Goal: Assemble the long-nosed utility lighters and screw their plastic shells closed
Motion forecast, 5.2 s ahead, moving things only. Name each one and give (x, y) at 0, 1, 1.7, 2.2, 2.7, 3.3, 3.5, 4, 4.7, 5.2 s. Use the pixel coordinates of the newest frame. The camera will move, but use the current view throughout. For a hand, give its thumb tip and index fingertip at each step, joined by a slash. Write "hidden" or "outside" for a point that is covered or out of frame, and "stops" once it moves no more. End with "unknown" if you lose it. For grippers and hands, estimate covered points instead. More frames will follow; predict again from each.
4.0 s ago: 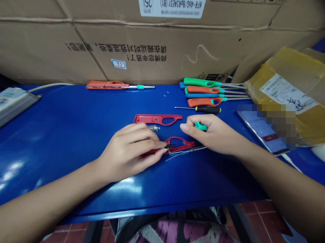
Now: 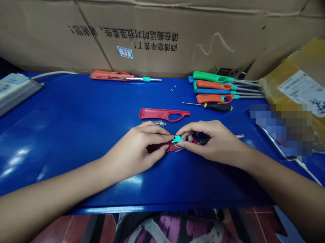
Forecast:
red lighter body with metal nozzle: (171, 146) (175, 144) (177, 143) (177, 143) (176, 143) (174, 142) (172, 142) (173, 141) (174, 139) (173, 142)
green plastic trigger: (178, 140) (180, 141) (180, 143) (181, 146) (180, 145) (179, 143) (177, 143) (178, 142) (175, 140) (172, 141)
left hand: (169, 146)/(180, 143) (169, 151)/(178, 143) (175, 149)/(180, 140) (176, 150)/(181, 143) (177, 149)/(179, 144) (175, 147)/(178, 141) (175, 147)/(177, 141) (173, 145)/(176, 140) (172, 141)/(176, 130) (170, 145)/(177, 133)
right hand: (180, 143)/(177, 139) (187, 136)/(186, 137) (191, 145)/(190, 138) (189, 149)/(185, 143) (186, 148)/(182, 145) (187, 148)/(182, 143) (184, 146)/(178, 144) (187, 148)/(186, 139) (202, 143)/(202, 142) (204, 144)/(191, 141)

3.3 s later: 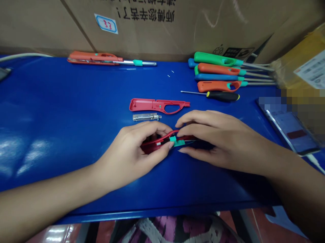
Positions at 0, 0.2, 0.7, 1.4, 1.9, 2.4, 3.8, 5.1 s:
green plastic trigger: (176, 141) (173, 141) (175, 140) (171, 137) (168, 138) (168, 139) (169, 141) (172, 140)
left hand: (171, 146)/(175, 138) (171, 145)/(174, 138) (169, 144)/(172, 138) (168, 139)/(173, 125) (166, 143)/(174, 129) (167, 145)/(174, 131) (170, 150)/(174, 134) (164, 149)/(164, 149)
right hand: (186, 147)/(179, 140) (182, 145)/(175, 142) (186, 146)/(185, 135) (203, 140)/(203, 139) (205, 141)/(191, 137) (205, 143)/(187, 139) (187, 142)/(192, 144) (185, 143)/(186, 146)

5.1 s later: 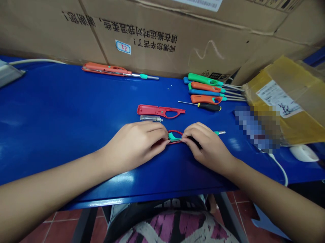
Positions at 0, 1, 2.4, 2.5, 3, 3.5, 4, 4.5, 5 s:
clear gas canister: (151, 119) (151, 119) hidden hidden (151, 118) (153, 119) (156, 127) (156, 136) (156, 135)
left hand: (168, 142)/(167, 143) (166, 144)/(168, 146) (171, 141)/(169, 133) (165, 131)/(163, 124) (156, 121)/(155, 116) (158, 121)/(156, 118) (160, 129)/(163, 126) (162, 138)/(166, 136) (164, 137)/(166, 135)
right hand: (182, 139)/(183, 142) (189, 132)/(188, 132) (183, 133)/(178, 129) (190, 127)/(186, 124) (190, 134)/(195, 133) (178, 138)/(175, 137) (177, 137)/(175, 136) (179, 135)/(174, 136) (178, 134)/(174, 137)

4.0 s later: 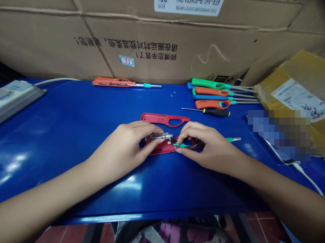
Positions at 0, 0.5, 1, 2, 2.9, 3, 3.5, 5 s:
clear gas canister: (159, 136) (160, 146) stops
left hand: (161, 140)/(165, 137) (164, 150)/(169, 147) (166, 149)/(169, 146) (166, 150)/(169, 146) (167, 149)/(170, 146) (167, 149)/(170, 146) (167, 150)/(170, 146) (168, 147)/(172, 144)

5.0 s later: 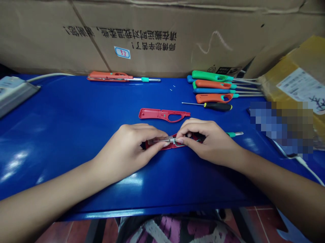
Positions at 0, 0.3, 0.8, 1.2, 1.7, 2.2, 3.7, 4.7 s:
red lighter body with metal nozzle: (171, 142) (171, 142) (170, 143) (171, 143) (171, 143) (171, 143) (172, 142) (177, 140)
left hand: (167, 143)/(172, 140) (168, 144)/(172, 142) (169, 144)/(172, 139) (169, 143)/(172, 140) (169, 145)/(172, 142) (165, 147)/(169, 145) (164, 140)/(169, 134) (165, 152)/(179, 144)
right hand: (180, 138)/(179, 144) (181, 137)/(180, 144) (179, 133)/(182, 144) (180, 136)/(179, 141) (179, 138)/(178, 143) (178, 139)/(173, 138) (198, 123)/(196, 126) (198, 139)/(201, 141)

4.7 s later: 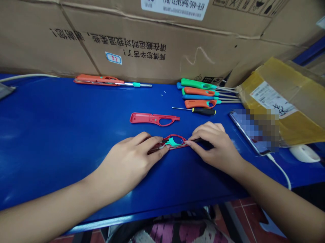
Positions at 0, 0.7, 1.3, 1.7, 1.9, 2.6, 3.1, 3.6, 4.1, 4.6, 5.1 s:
green plastic trigger: (172, 142) (172, 142) (172, 142) (172, 142) (172, 142) (178, 138) (173, 139) (172, 139) (173, 140) (172, 139) hidden
red plastic shell cover: (154, 119) (159, 120) (158, 120) (165, 131) (170, 132) (166, 140) (164, 141) (164, 141) (165, 142) (164, 142) (162, 140)
left hand: (157, 155)/(170, 147) (155, 132)/(158, 123) (146, 121)/(147, 121) (144, 135)/(156, 131) (148, 138)/(158, 129) (156, 148)/(161, 140) (151, 149)/(156, 143) (150, 149)/(155, 142) (152, 150)/(155, 142) (154, 150)/(155, 143) (158, 149)/(161, 141)
right hand: (187, 142)/(191, 144) (178, 121)/(176, 118) (184, 123)/(185, 124) (185, 135)/(178, 129) (184, 142)/(177, 130) (183, 144)/(180, 136) (179, 145)/(176, 138) (178, 146)/(175, 138) (180, 147)/(178, 140) (178, 147)/(173, 138) (174, 143)/(170, 139)

